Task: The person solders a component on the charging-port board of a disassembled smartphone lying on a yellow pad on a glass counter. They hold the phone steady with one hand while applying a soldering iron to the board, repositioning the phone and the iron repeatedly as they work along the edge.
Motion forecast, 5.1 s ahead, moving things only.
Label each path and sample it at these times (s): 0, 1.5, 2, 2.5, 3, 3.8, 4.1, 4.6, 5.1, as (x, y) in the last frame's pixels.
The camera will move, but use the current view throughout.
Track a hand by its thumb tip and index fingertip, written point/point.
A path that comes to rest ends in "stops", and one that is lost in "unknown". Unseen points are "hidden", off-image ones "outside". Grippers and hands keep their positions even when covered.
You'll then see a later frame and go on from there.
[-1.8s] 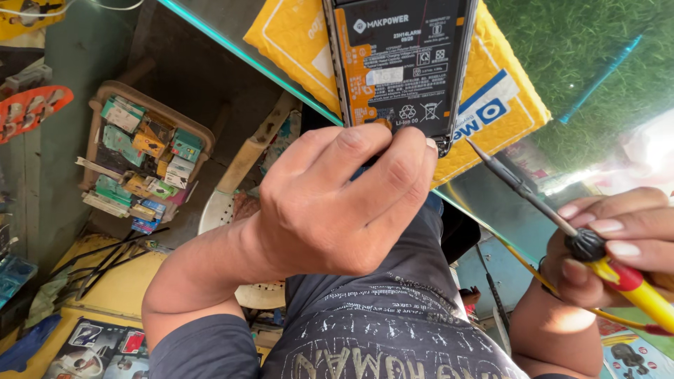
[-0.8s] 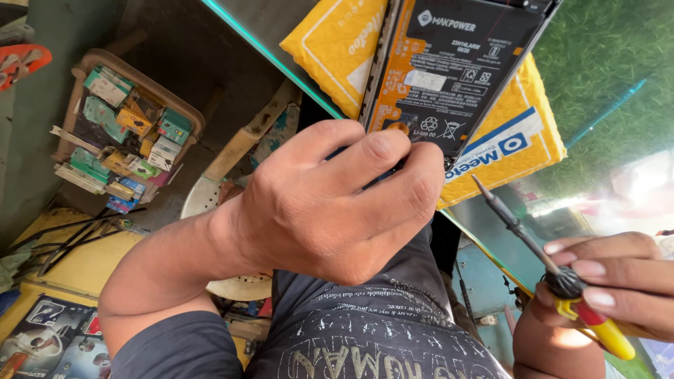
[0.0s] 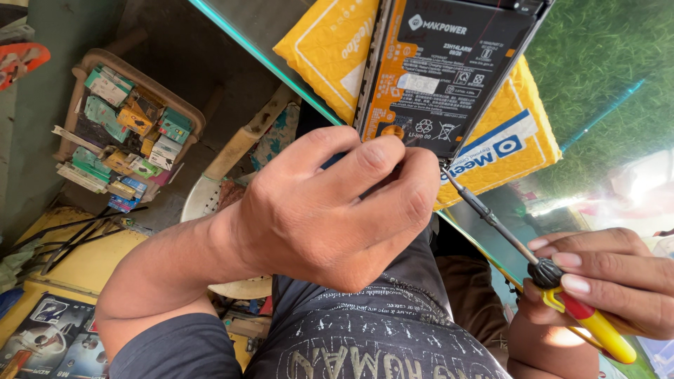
yellow and red soldering iron: (544, 273) (621, 275) (626, 275) (638, 271) (644, 268) outside outside (591, 273) (573, 268)
left hand: (393, 182)/(398, 176) (433, 188)/(416, 183) (430, 184)/(420, 177) (427, 188)/(419, 179) (425, 190)/(418, 180) (428, 189)/(424, 177) (420, 186)/(419, 179) (409, 186)/(409, 181) (402, 190)/(406, 185)
right hand: (531, 285)/(573, 274) (633, 292)/(644, 273) (635, 297)/(655, 277) (647, 298)/(652, 266) (661, 295)/(651, 271) outside/(663, 277) outside/(661, 278) (626, 304)/(623, 262) (593, 287)/(605, 255)

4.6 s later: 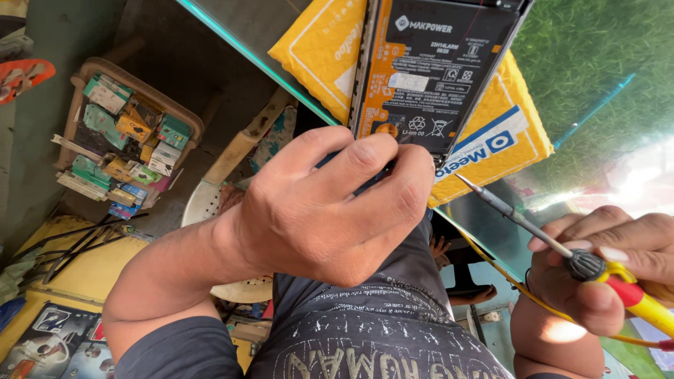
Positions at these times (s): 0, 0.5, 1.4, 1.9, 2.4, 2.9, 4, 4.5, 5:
yellow and red soldering iron: (583, 264) (565, 260) (557, 256) (555, 255) (554, 255) (560, 260) (669, 259) (672, 263) (649, 257)
opened smartphone with exposed battery: (428, 67) (428, 70) (431, 68) (432, 68) (429, 68) (429, 69) (432, 103) (431, 120) (431, 115)
left hand: (397, 178)/(397, 173) (390, 182)/(394, 177) (394, 178)/(394, 175) (399, 179)/(397, 174) (392, 181)/(394, 173) (400, 182)/(395, 178) (409, 220)/(418, 203) (405, 235)/(424, 214) (409, 226)/(422, 211)
right hand: (618, 293)/(614, 253) (585, 278)/(595, 246) (570, 275)/(588, 241) (565, 269)/(581, 241) (563, 270)/(579, 243) (573, 277)/(592, 245) outside/(643, 271) outside/(648, 268) outside/(666, 255)

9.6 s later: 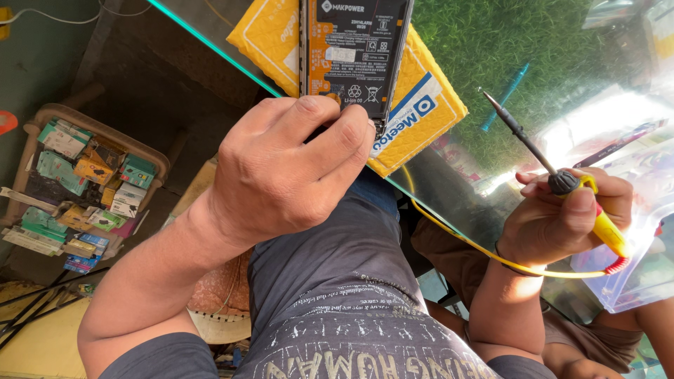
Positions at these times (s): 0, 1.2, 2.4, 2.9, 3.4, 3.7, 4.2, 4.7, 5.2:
yellow and red soldering iron: (562, 183) (576, 185) (487, 198) stops
left hand: (354, 146)/(359, 124) (355, 148)/(360, 124) (333, 134)/(340, 124) (332, 132)/(339, 120) (332, 135)/(340, 123) (332, 134)/(339, 123) (339, 133)/(341, 121) stops
right hand: (592, 195)/(572, 183) (613, 196)/(576, 187) (502, 215)/(502, 186) (499, 214)/(503, 185) (500, 215)/(503, 183) (499, 215)/(501, 181) (501, 214)/(504, 181) stops

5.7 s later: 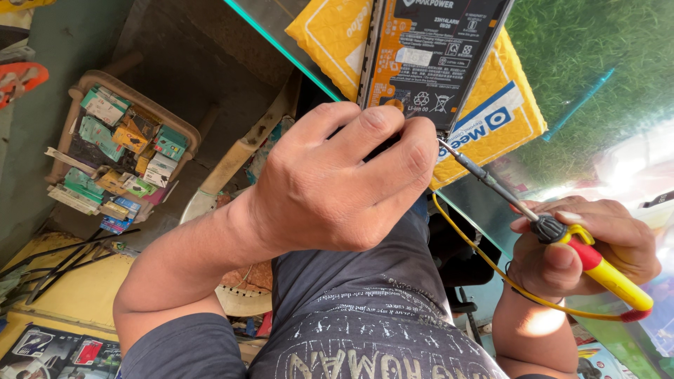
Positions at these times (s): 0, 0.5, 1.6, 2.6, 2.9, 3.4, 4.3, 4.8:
yellow and red soldering iron: (547, 227) (548, 231) (560, 235) (557, 236) (555, 234) (552, 231) stops
opened smartphone with exposed battery: (432, 44) (432, 44) (432, 44) (428, 31) stops
left hand: (397, 155)/(407, 141) (396, 155)/(406, 142) (391, 152)/(404, 139) (388, 136)/(391, 131) (387, 135)/(394, 131) stops
right hand: (564, 257)/(575, 216) (565, 255)/(575, 220) (583, 261)/(583, 224) (586, 255)/(577, 222) (581, 251)/(571, 221) (571, 254)/(565, 218) (561, 251)/(574, 216) (564, 259)/(576, 215)

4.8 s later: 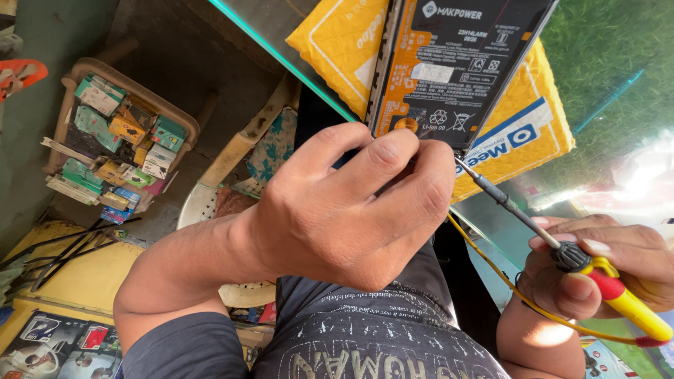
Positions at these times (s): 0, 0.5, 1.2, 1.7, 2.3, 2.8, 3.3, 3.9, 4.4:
right hand: (585, 287)/(600, 240) (585, 285)/(599, 239) (569, 283)/(584, 234) (579, 276)/(596, 239) (584, 280)/(597, 244) (592, 283)/(603, 248) (577, 284)/(599, 240) (575, 278)/(593, 236) (570, 279)/(593, 235)

